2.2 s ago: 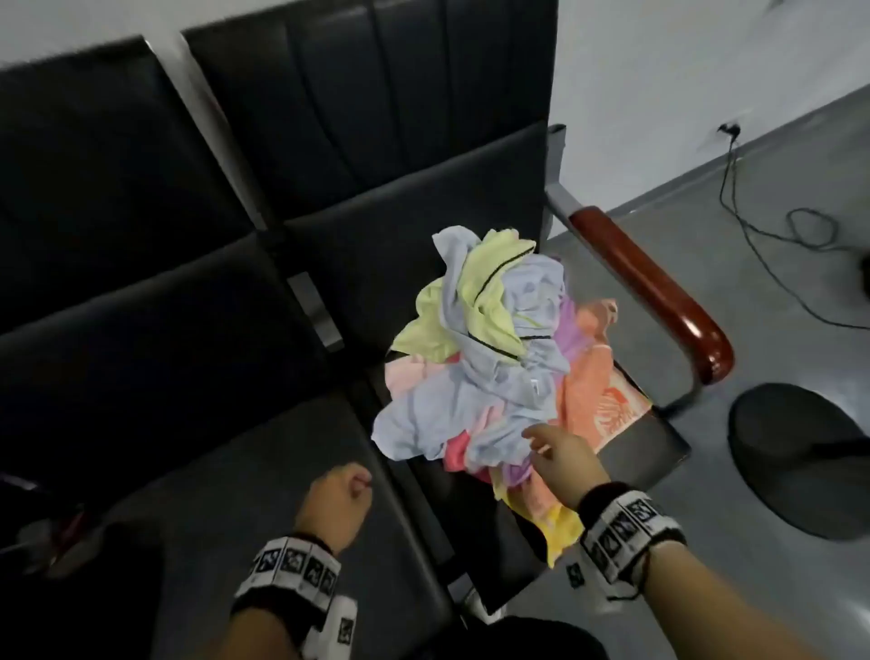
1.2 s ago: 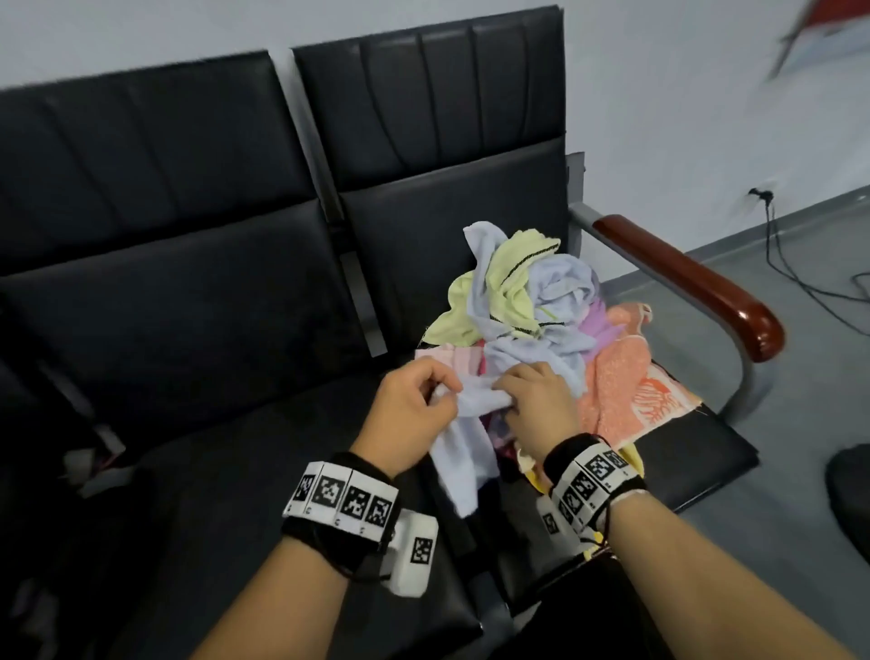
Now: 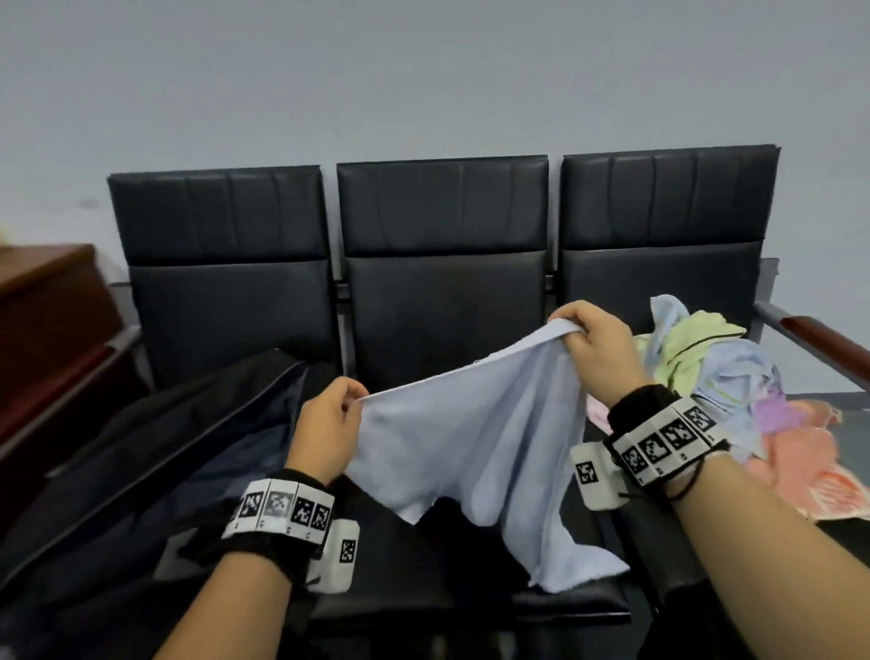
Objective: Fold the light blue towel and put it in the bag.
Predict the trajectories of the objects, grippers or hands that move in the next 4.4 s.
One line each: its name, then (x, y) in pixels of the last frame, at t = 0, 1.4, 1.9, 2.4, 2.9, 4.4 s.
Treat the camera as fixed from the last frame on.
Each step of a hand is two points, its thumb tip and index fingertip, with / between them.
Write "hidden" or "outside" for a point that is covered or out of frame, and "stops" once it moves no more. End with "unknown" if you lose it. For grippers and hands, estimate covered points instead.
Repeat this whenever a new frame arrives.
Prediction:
light blue towel: (483, 442) (510, 524) (492, 526) (471, 506) (456, 457) (442, 533)
left hand: (358, 403)/(370, 406) (504, 451)/(502, 443) (477, 439)/(480, 448) (385, 403)/(391, 413) (386, 403)/(399, 392) (433, 463)/(443, 450)
right hand: (570, 331)/(551, 329) (501, 416)/(491, 423) (519, 460)/(507, 464) (554, 455)/(543, 463) (543, 409)/(530, 410) (473, 522)/(487, 522)

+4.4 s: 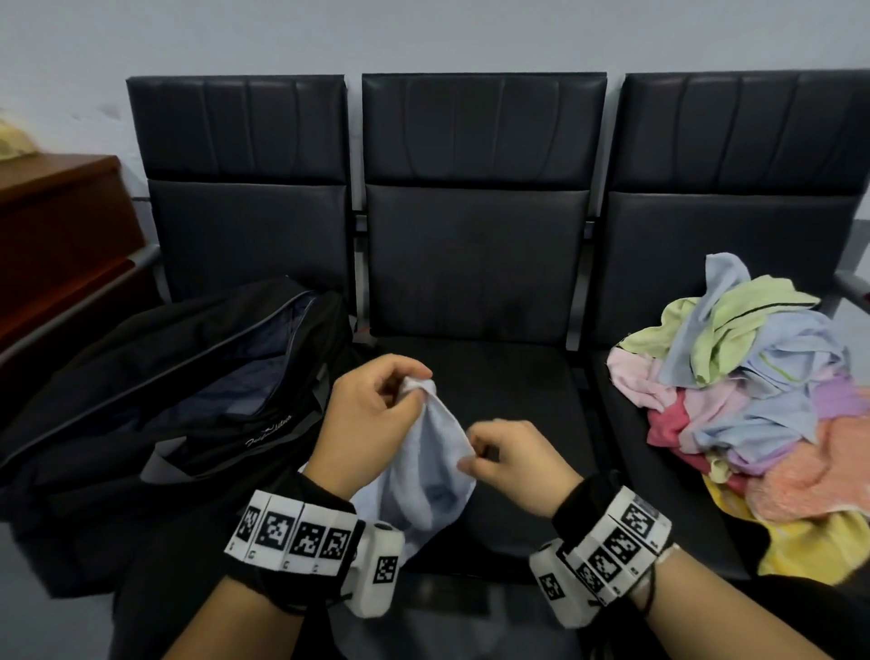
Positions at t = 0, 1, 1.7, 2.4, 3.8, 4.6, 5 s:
light blue towel: (424, 469) (389, 424) (444, 403) (457, 309) (457, 462) (471, 478) (456, 477)
left hand: (417, 391)/(429, 377) (265, 316)/(273, 296) (219, 283)/(230, 259) (283, 280)/(289, 267) (358, 406)/(370, 399) (363, 477)/(373, 471) (387, 455)/(397, 450)
right hand: (460, 463)/(475, 465) (564, 397)/(558, 394) (655, 278)/(658, 259) (635, 277)/(634, 272) (555, 408)/(554, 410) (577, 476)/(581, 481) (531, 449)/(519, 430)

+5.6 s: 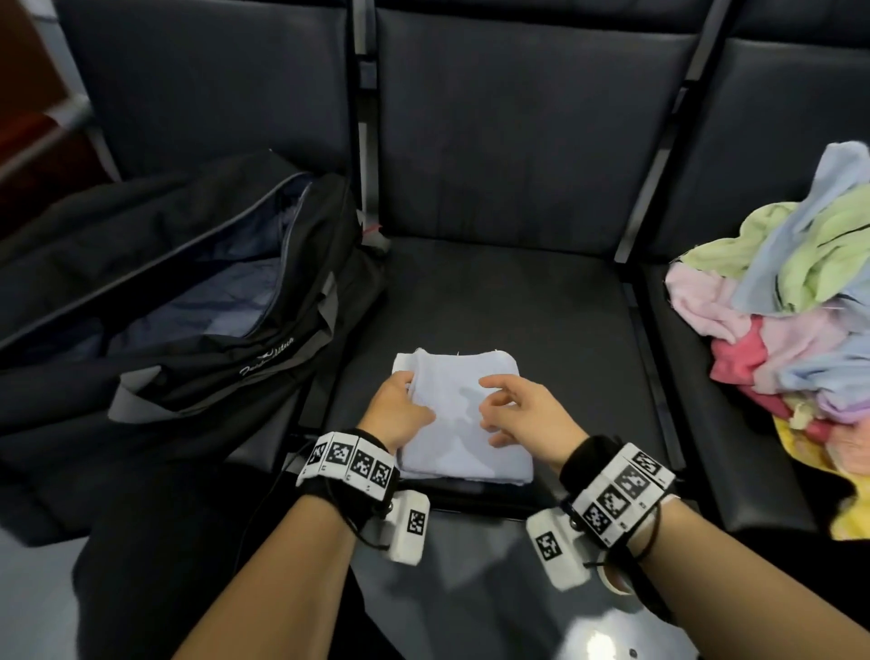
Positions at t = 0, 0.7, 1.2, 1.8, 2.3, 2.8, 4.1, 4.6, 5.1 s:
light blue towel: (458, 415) (447, 411) (454, 401) (457, 397) (487, 416) (484, 414) (331, 299) (250, 266) (262, 285)
left hand: (429, 416)/(431, 390) (378, 413)/(388, 375) (442, 461)/(450, 431) (409, 434)/(437, 417) (437, 408)/(431, 405) (436, 384)/(426, 381) (338, 280)/(331, 252) (227, 256)/(248, 265) (266, 297)/(256, 298)
right hand: (486, 411)/(480, 386) (482, 474)/(461, 450) (509, 439)/(488, 429) (518, 436)/(495, 433) (536, 407)/(538, 397) (526, 403)/(529, 393) (325, 287)/(330, 248) (293, 176)/(300, 138) (317, 201)/(333, 182)

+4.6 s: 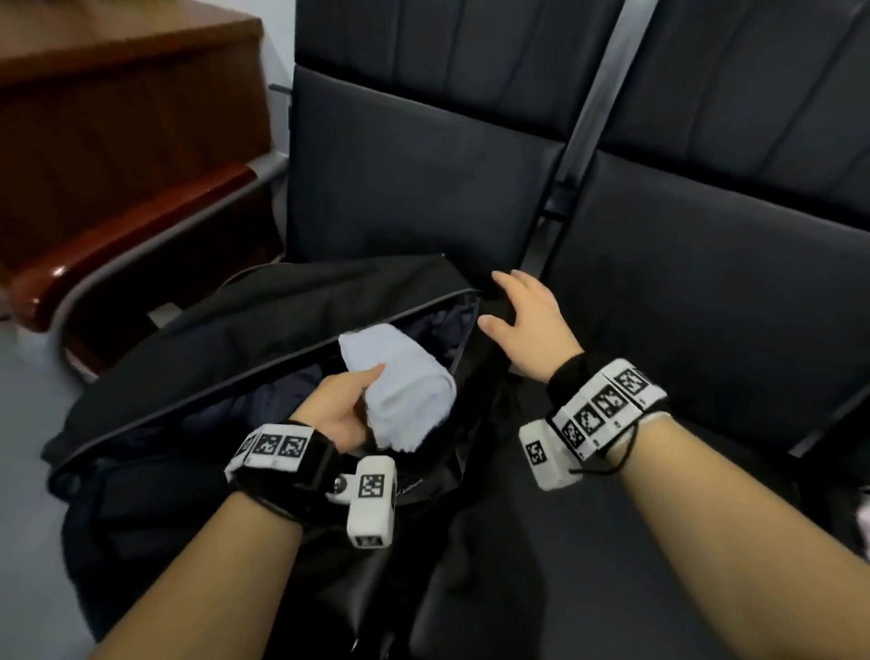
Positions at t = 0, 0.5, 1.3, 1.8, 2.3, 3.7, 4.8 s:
left hand: (385, 372)/(397, 378) (395, 402)/(381, 395) (452, 349)/(457, 333) (451, 343)/(461, 336) (761, 528)/(771, 511) outside outside
right hand: (482, 314)/(496, 272) (483, 327)/(501, 308) (510, 293)/(510, 301) (550, 348)/(543, 324) outside outside outside

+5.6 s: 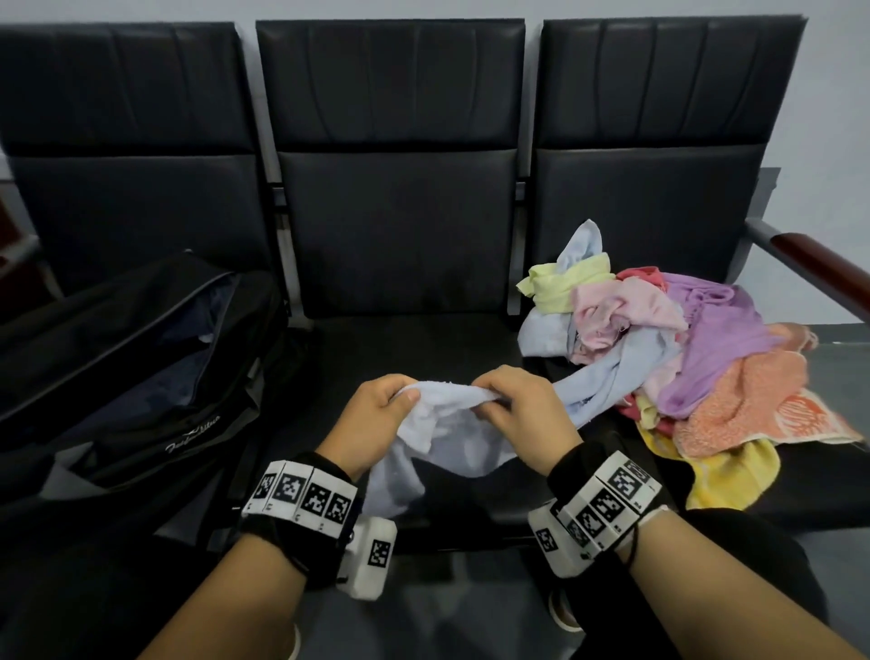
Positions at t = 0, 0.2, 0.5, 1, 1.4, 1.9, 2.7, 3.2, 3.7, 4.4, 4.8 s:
light blue towel: (483, 429) (474, 433) (450, 464) (436, 467) (354, 432) (407, 439) (384, 417) (367, 412) (383, 439) (347, 460) (346, 463)
left hand: (414, 391)/(427, 396) (408, 400)/(420, 405) (447, 422)/(451, 407) (372, 410)/(394, 416) (212, 368)/(226, 365) (385, 398)/(410, 394) (296, 355)/(296, 361) (231, 347)/(233, 353) (278, 353)/(281, 355) (355, 394)/(360, 379) (353, 396)/(365, 380)
right hand: (479, 402)/(472, 400) (469, 388)/(461, 396) (438, 393)/(444, 411) (433, 420)/(434, 428) (503, 411)/(510, 421) (422, 404)/(421, 413) (445, 420)/(465, 427) (437, 405)/(450, 411) (449, 386)/(438, 380) (361, 403)/(360, 412) (359, 394)/(370, 401)

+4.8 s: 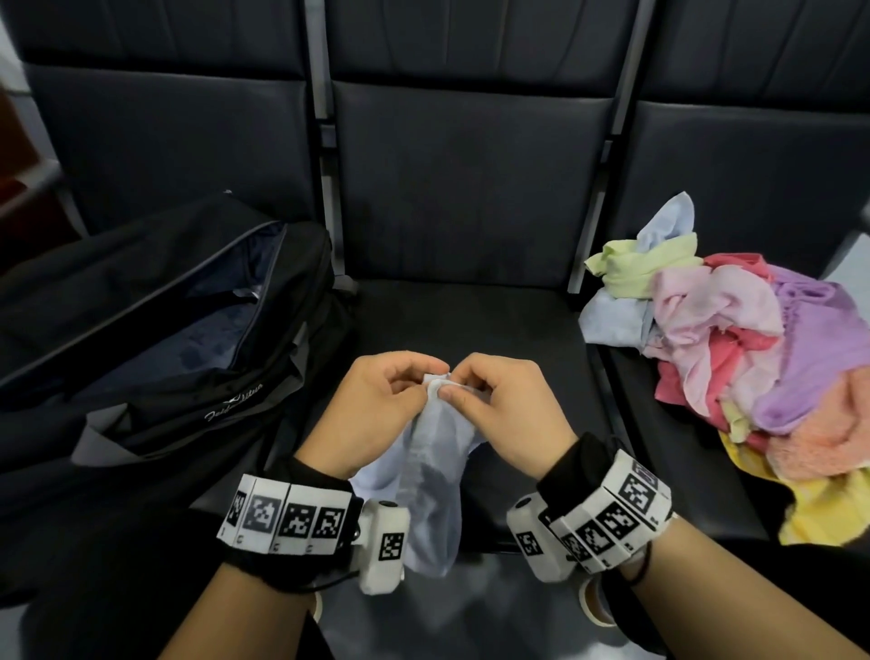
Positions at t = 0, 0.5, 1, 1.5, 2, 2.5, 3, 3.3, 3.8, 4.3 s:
light blue towel: (428, 469) (427, 465) (406, 411) (432, 408) (472, 395) (495, 272) (478, 453) (471, 477) (470, 468) (465, 469)
left hand: (432, 386)/(449, 369) (411, 375)/(436, 359) (314, 291)/(348, 258) (241, 263)/(270, 231) (213, 248)/(242, 222) (238, 158)/(266, 136) (302, 402)/(323, 409) (317, 418)/(338, 417) (345, 391)/(359, 386) (343, 441)/(354, 436)
right hand: (441, 386)/(453, 394) (462, 420)/(485, 430) (537, 469)/(549, 464) (626, 366)/(629, 364) (712, 276)/(710, 259) (757, 159)/(750, 156) (634, 401)/(641, 407) (612, 408)/(615, 415) (588, 410)/(591, 414) (565, 460)/(579, 457)

